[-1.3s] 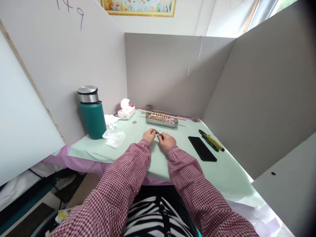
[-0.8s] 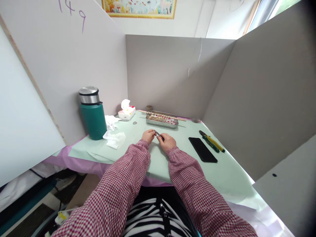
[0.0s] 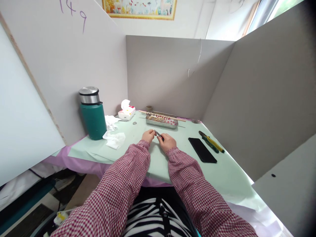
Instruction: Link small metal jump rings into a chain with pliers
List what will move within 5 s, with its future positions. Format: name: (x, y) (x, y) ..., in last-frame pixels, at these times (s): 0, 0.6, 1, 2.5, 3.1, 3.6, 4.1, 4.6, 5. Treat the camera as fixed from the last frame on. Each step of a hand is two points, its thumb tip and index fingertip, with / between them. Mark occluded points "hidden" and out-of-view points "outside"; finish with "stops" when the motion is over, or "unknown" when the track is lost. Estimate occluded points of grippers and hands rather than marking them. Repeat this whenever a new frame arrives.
small black-handled pliers: (160, 136) (160, 135) (160, 136) (163, 131) (164, 130) (164, 131) (163, 129) (164, 130) (164, 131)
left hand: (154, 133)/(156, 135) (154, 132)/(156, 134) (154, 132)/(156, 135) (158, 128)/(160, 131) (160, 128)/(162, 132) (162, 128)/(161, 131) stops
right hand: (159, 137)/(160, 139) (159, 137)/(160, 139) (159, 137)/(160, 139) (162, 132)/(164, 133) (163, 132)/(164, 132) (162, 135)/(162, 128) (160, 132)/(160, 131) (163, 131)/(163, 131) (163, 132)/(163, 131)

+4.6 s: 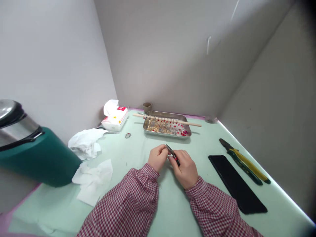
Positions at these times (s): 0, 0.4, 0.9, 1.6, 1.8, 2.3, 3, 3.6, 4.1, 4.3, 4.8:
left hand: (167, 150)/(170, 154) (167, 150)/(168, 154) (167, 153)/(167, 156) (166, 152)/(168, 157) (164, 152)/(168, 156) (163, 146)/(165, 150) stops

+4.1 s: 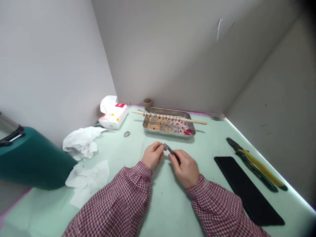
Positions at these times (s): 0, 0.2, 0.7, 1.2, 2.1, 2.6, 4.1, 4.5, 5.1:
small black-handled pliers: (172, 152) (172, 153) (172, 153) (172, 154) (171, 159) (168, 166) (175, 168) (171, 172) (171, 171)
small jump ring chain with red bead: (164, 146) (164, 146) (164, 147) (165, 147) hidden hidden (164, 156) (161, 159) hidden
right hand: (172, 156)/(171, 156) (171, 156)/(170, 157) (171, 156)/(170, 157) (171, 156)/(171, 158) (170, 160)/(171, 158) (168, 165)/(170, 161) (173, 165)/(171, 162) (169, 169)/(168, 166) (170, 169)/(168, 166)

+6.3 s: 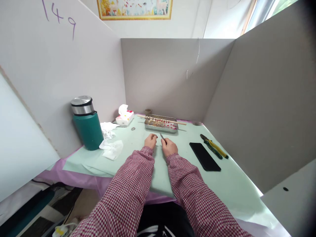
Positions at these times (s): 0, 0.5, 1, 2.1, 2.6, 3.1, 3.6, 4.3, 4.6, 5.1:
small black-handled pliers: (163, 138) (160, 140) (159, 140) (164, 147) stops
small jump ring chain with red bead: (157, 136) (156, 137) (156, 137) (161, 140) hidden hidden hidden (159, 151) stops
left hand: (156, 137)/(157, 138) (156, 137)/(156, 138) (154, 137)/(155, 139) (162, 142)/(162, 139) (157, 143)/(158, 140) (159, 140)/(162, 139) (143, 128)/(147, 128) (154, 125)/(156, 128) (151, 123)/(153, 125) (154, 127)/(157, 131)
right hand: (162, 140)/(162, 142) (159, 141)/(159, 142) (159, 141)/(158, 144) (163, 139)/(163, 140) (165, 138)/(164, 140) (164, 139)/(162, 138) (152, 146)/(150, 143) (145, 144)/(138, 143) (137, 155)/(130, 154) (136, 152)/(133, 149)

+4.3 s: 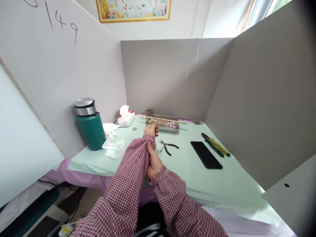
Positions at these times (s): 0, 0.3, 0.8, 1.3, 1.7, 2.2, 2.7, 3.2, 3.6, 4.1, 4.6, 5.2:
small jump ring chain with red bead: (161, 150) (161, 150) (161, 150) (158, 143) (157, 138) stops
left hand: (156, 125)/(158, 128) (153, 123)/(155, 125) (156, 127)/(158, 131) (165, 148)/(163, 148) (156, 139)/(157, 140) (156, 139)/(157, 138) (155, 139)/(157, 142) (155, 139)/(157, 140) (156, 139)/(157, 141) stops
right hand: (147, 143)/(140, 143) (139, 155)/(133, 154) (138, 151)/(136, 149) (168, 142)/(169, 142) (166, 148)/(167, 145) (166, 143)/(166, 141) (162, 144)/(161, 143) (162, 144)/(161, 143) (162, 144)/(161, 143) (162, 144)/(161, 143) (162, 144)/(160, 144) (164, 141)/(163, 141)

